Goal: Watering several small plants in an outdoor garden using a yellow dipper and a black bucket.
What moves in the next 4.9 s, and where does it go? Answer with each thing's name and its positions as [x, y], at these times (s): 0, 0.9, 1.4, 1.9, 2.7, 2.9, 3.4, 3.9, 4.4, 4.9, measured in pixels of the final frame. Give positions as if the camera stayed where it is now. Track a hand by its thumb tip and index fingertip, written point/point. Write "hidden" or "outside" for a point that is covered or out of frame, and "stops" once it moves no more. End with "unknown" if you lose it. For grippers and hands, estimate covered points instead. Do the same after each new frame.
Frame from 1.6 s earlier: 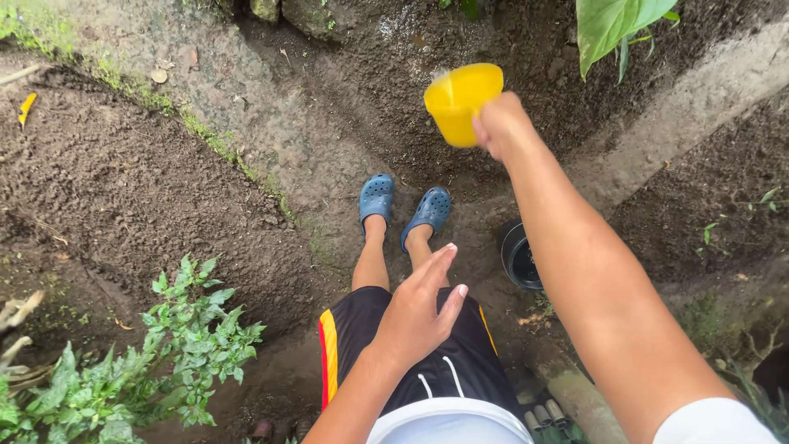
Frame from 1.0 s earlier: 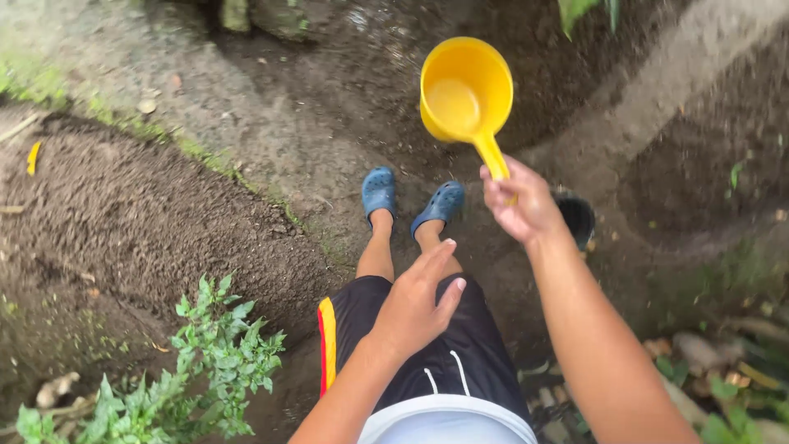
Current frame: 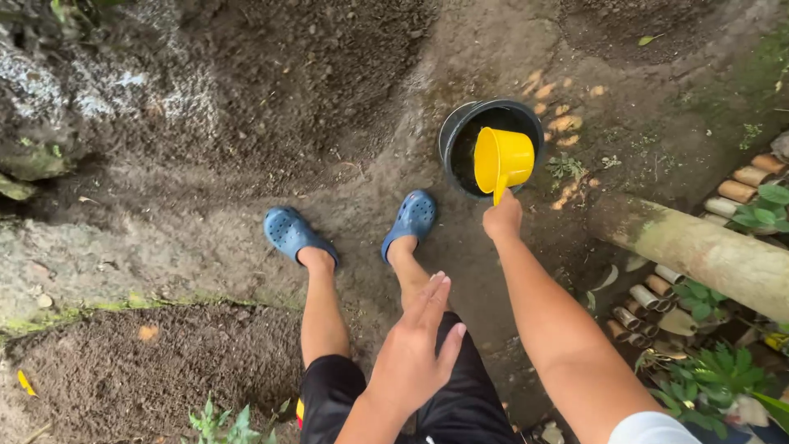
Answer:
yellow plastic dipper: [503, 160] [453, 17] [453, 61] [415, 37] [429, 164] [425, 134] outside [462, 184] outside [504, 156]
left hand: [460, 330]/[443, 280] [493, 383]/[466, 320] [463, 404]/[433, 337] [420, 423]/[389, 353] [416, 433]/[385, 361] [421, 437]/[390, 363] [430, 433]/[398, 362] [464, 414]/[433, 340] [472, 411]/[440, 338] [490, 367]/[469, 312]
right hand: [497, 204]/[498, 192] [465, 97]/[462, 94] [507, 166]/[489, 145] [434, 87]/[434, 82] [464, 200]/[455, 195] [453, 144]/[449, 144] [479, 19]/outside [491, 200]/[482, 202] [487, 37]/[466, 28] [526, 231]/[518, 219]

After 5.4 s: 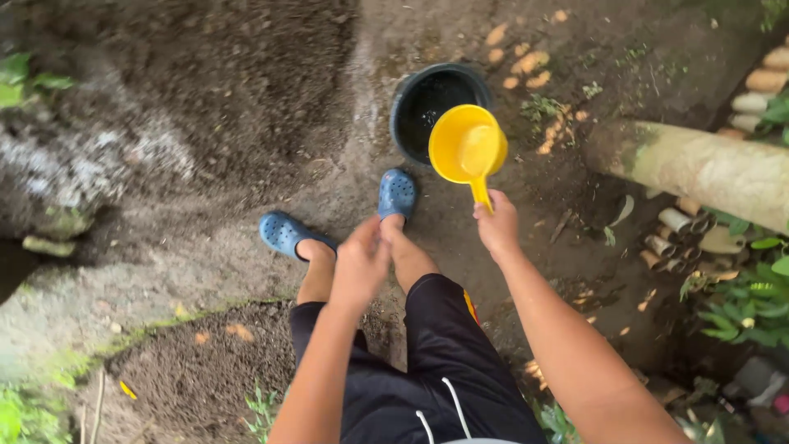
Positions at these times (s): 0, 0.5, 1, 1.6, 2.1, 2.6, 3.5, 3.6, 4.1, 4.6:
yellow plastic dipper: [467, 146] [465, 111] [449, 113] [500, 159] [507, 229] [471, 252] [560, 204] [577, 175] outside outside
black bucket with wire handle: [440, 113] [440, 113] [440, 113] [443, 114] [411, 146] [324, 182] [322, 152] [342, 124] outside outside
left hand: [389, 237]/[381, 216] [408, 102]/[395, 95] [398, 99]/[386, 89] [428, 142]/[434, 152] [403, 150]/[400, 162] [305, 185]/[304, 203] [285, 154]/[285, 176] [305, 128]/[307, 153] outside outside
right hand: [478, 203]/[480, 194] [478, 172]/[483, 151] [457, 171]/[463, 150] [499, 225]/[490, 211] [509, 309]/[499, 301] [478, 340]/[470, 323] [562, 307]/[546, 293] [580, 279]/[563, 267] [701, 73]/[687, 70] outside

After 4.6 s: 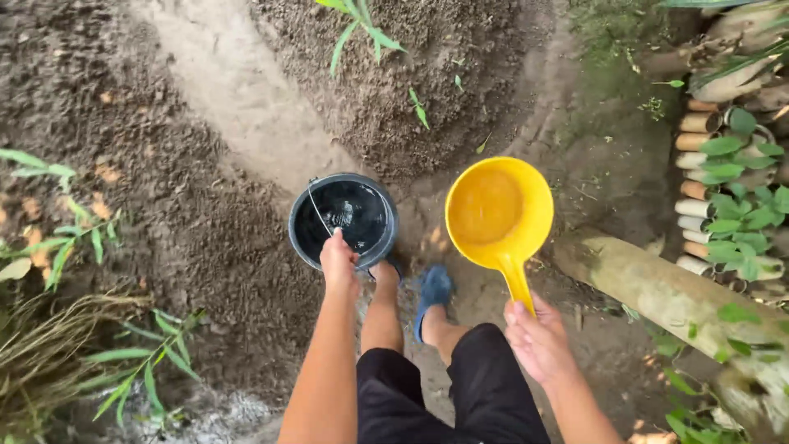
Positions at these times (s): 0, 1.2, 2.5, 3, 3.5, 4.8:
yellow plastic dipper: [499, 215] [463, 44] [468, 34] [509, 38] [519, 41] [529, 59]
black bucket with wire handle: [343, 223] [341, 181] stops
left hand: [337, 230]/[342, 245] [375, 240]/[359, 225] [432, 326]/[424, 331] [431, 319]/[421, 326] [430, 316]/[419, 324] [435, 312]/[424, 323]
right hand: [520, 306]/[515, 307] [481, 101]/[477, 93] [491, 91]/[486, 87] [519, 92]/[514, 87] [528, 92]/[524, 89] [537, 109]/[533, 102]

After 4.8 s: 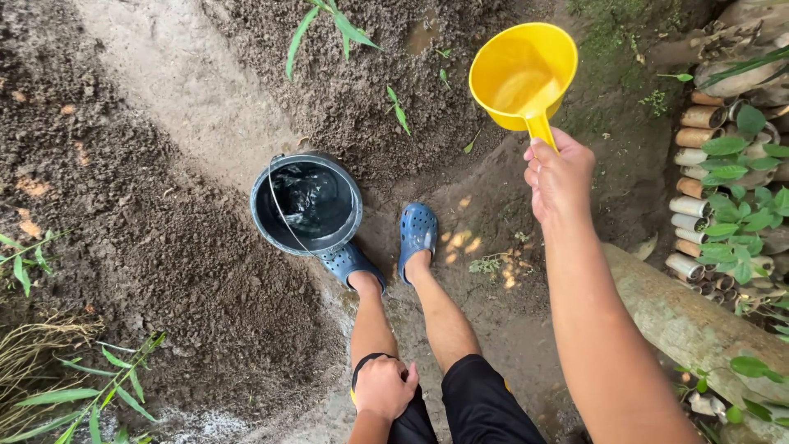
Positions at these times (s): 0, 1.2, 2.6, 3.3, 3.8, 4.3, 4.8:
yellow plastic dipper: [523, 76] [516, 94] [467, 108] [460, 111] [448, 84] [440, 32] [436, 41]
right hand: [532, 140]/[527, 130] [529, 158]/[525, 141] [488, 180]/[487, 153] [480, 181]/[486, 154] [472, 159]/[476, 128] [467, 111]/[469, 73] [466, 113]/[470, 80]

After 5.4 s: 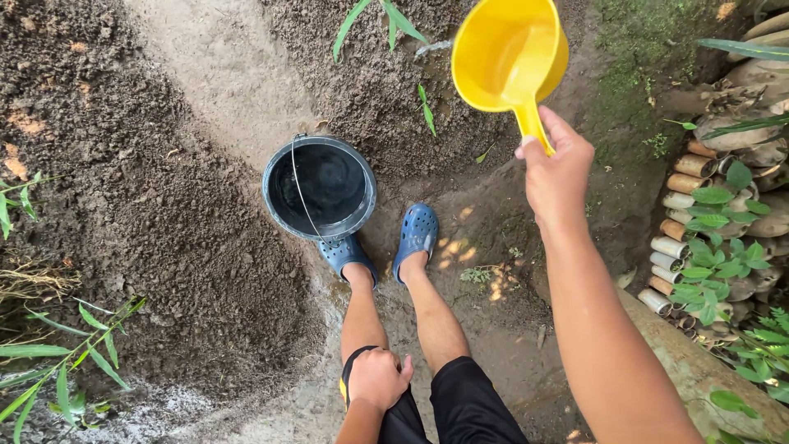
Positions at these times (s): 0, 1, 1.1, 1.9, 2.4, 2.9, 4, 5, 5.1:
yellow plastic dipper: [509, 55] [602, 39] [610, 34] [637, 24] [664, 26] [468, 148] [418, 297] [426, 303] [425, 315]
black bucket with wire handle: [319, 187] [319, 187] [319, 187] [319, 187] [319, 187] [319, 187] [319, 187] [319, 218] [310, 236]
left hand: [410, 359]/[393, 374] [415, 359]/[398, 373] [416, 359]/[399, 373] [420, 362]/[402, 374] [422, 361]/[405, 374] [416, 358]/[399, 372] [399, 362]/[390, 376] [330, 235]/[335, 246] [321, 255]/[326, 267]
right hand: [525, 137]/[536, 104] [599, 109]/[620, 80] [605, 102]/[624, 70] [652, 43]/[657, 27] [657, 29]/[673, 15] [480, 242]/[472, 217] [455, 357]/[459, 337] [450, 378]/[459, 357] [450, 395]/[461, 372]

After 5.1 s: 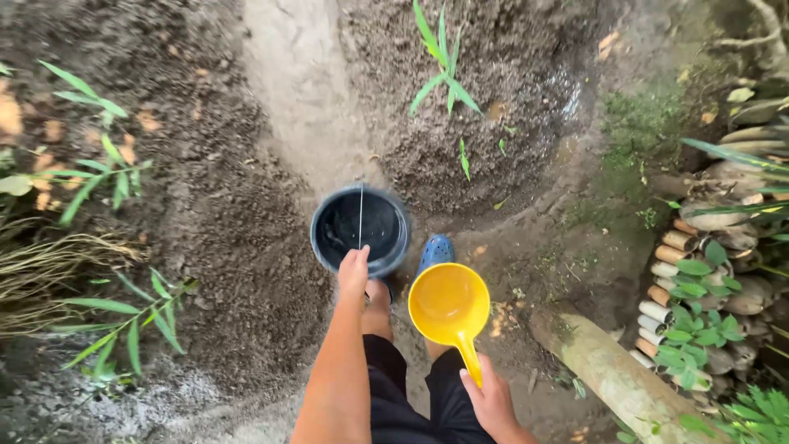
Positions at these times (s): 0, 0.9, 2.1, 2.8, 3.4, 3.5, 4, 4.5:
yellow plastic dipper: [449, 305] [379, 385] [396, 425] [442, 428] [213, 403] [179, 386] [122, 348] outside
black bucket with wire handle: [360, 231] [266, 358] [245, 394] [233, 399] [186, 406] [165, 405] [86, 418] outside
left hand: [366, 247]/[367, 259] [265, 369]/[277, 373] [226, 402]/[234, 429] [212, 402]/[219, 433] [149, 422]/outside [123, 428]/outside outside outside
right hand: [464, 372]/[473, 355] outside/[441, 440] outside outside [335, 434]/[317, 409] [312, 403]/[278, 371] [275, 370]/[203, 311] outside

